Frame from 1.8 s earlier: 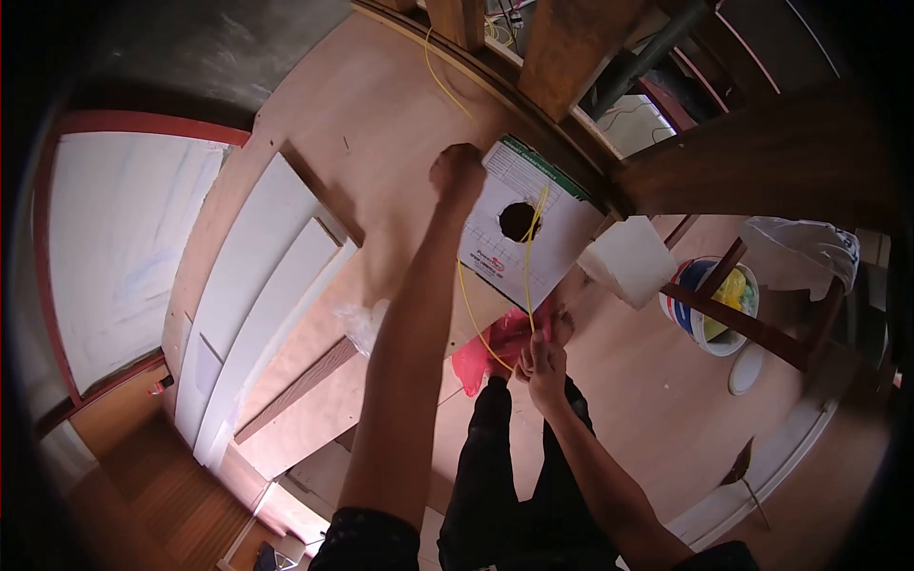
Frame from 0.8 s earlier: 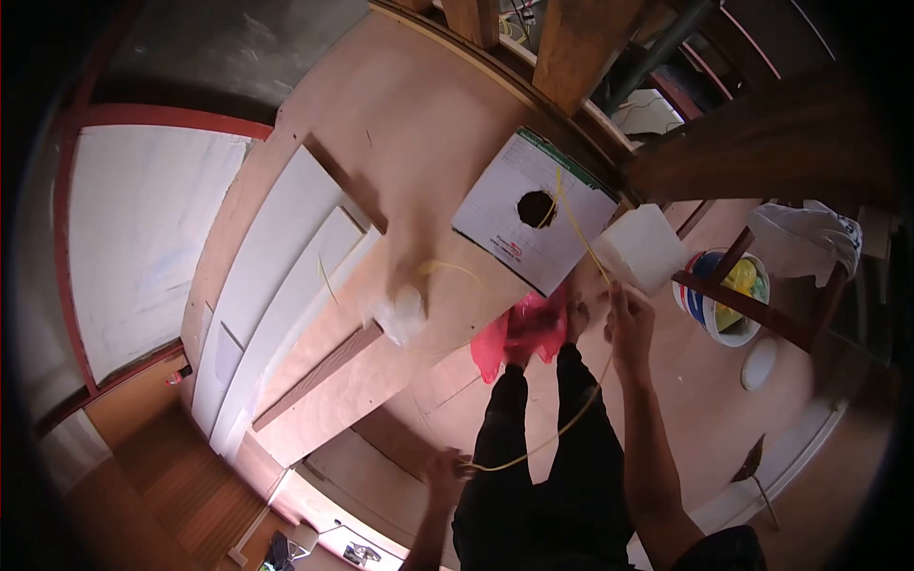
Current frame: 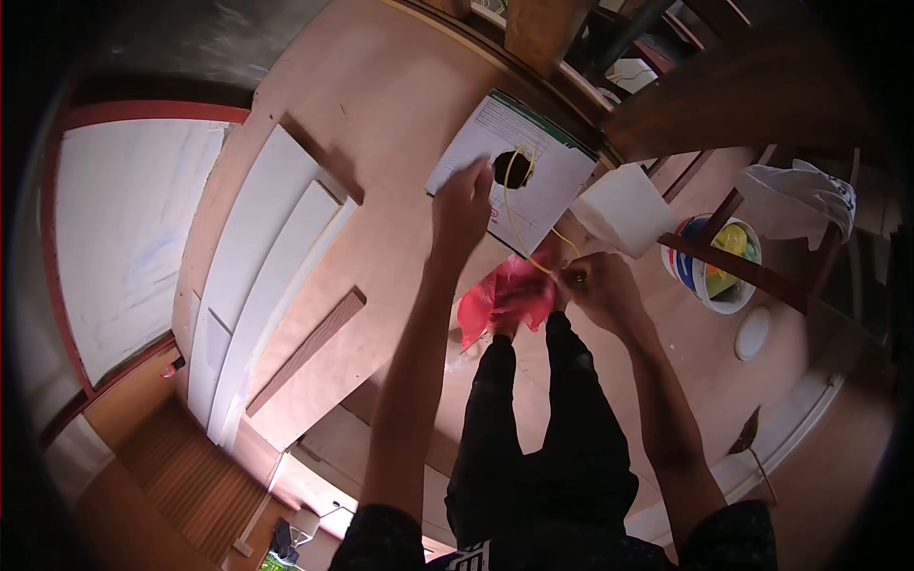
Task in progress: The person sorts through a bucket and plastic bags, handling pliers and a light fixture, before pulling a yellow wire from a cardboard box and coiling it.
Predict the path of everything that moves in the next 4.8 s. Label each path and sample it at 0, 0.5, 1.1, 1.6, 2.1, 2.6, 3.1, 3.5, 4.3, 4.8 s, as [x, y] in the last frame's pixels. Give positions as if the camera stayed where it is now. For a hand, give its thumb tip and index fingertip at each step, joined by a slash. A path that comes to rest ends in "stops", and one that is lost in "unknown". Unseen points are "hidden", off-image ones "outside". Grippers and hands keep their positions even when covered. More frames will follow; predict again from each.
yellow wire: [531, 257] [521, 271] [525, 254] [556, 280] [577, 241] [575, 291] [670, 299] outside [355, 103] [424, 208]
left hand: [489, 169]/[485, 160] [533, 158]/[531, 154] [503, 177]/[505, 169] [498, 172]/[501, 166] [511, 208]/[511, 186] [504, 215]/[511, 194] [506, 200]/[505, 199] [519, 210]/[513, 186] [522, 197]/[514, 196] [514, 168]/[508, 181]
right hand: [561, 272]/[571, 280] [557, 304]/[570, 315] [561, 266]/[570, 276] [630, 375]/[633, 383] [659, 283]/[661, 286] [655, 419]/[657, 413] [763, 471]/[755, 479] unknown

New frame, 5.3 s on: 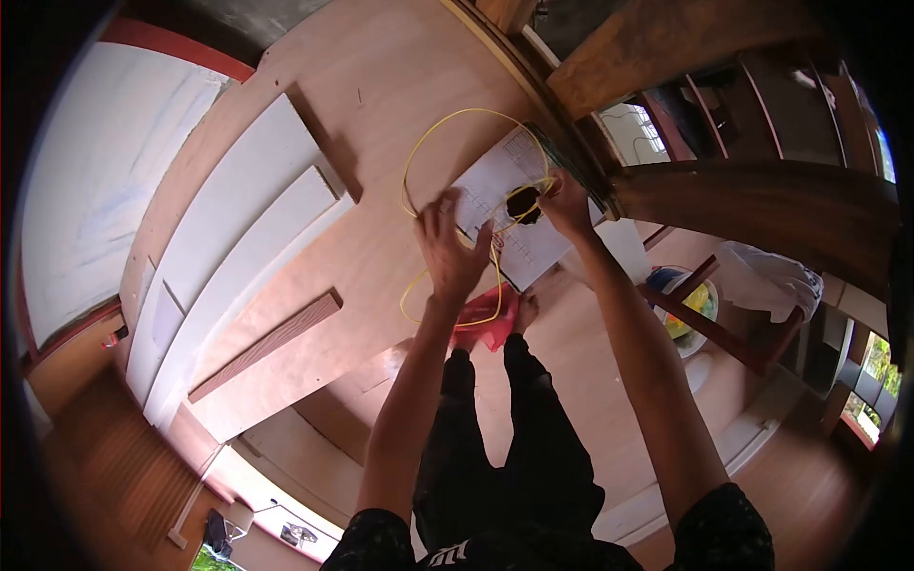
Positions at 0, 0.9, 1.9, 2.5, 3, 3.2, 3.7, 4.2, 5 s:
yellow wire: [496, 240] [524, 212] [507, 216] [521, 209] [422, 293] [405, 239] [435, 215] [480, 278] [535, 253]
left hand: [490, 229]/[475, 199] [520, 224]/[517, 210] [489, 172]/[507, 178] [526, 204]/[539, 207] [286, 316]/[267, 317] [374, 241]/[343, 209] [536, 187]/[520, 191] [517, 182]/[518, 184] [508, 243]/[519, 234]
right hand: [537, 199]/[548, 177] [546, 190]/[548, 185] [550, 198]/[549, 191] [550, 213]/[550, 210] [539, 207]/[547, 207] [543, 207]/[544, 198] [495, 238]/[495, 231] [483, 272]/[467, 275] [551, 267]/[553, 265]

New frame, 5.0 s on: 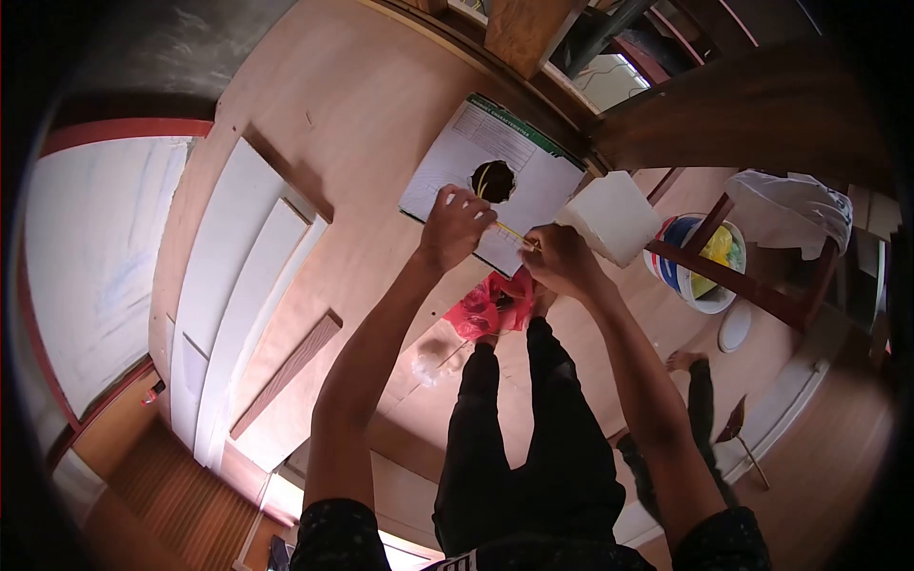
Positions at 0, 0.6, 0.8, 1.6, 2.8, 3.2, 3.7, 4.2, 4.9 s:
yellow wire: [511, 233] [641, 250] [576, 196] [628, 313] [418, 154] [390, 222] [459, 170] [477, 303] [556, 200]
left hand: [482, 229]/[491, 216] [484, 209]/[479, 202] [489, 202]/[485, 192] [487, 204]/[488, 202] [517, 201]/[510, 197] [488, 199]/[474, 175] [442, 180]/[447, 189] [454, 178]/[451, 182] [489, 213]/[482, 200]
right hand: [530, 245]/[534, 242] [675, 306]/[644, 279] [573, 226]/[552, 206] [763, 499]/[763, 500] [518, 166]/[544, 137] [501, 161]/[489, 156] [480, 180]/[487, 181] [492, 330]/[482, 334] [598, 229]/[594, 207]

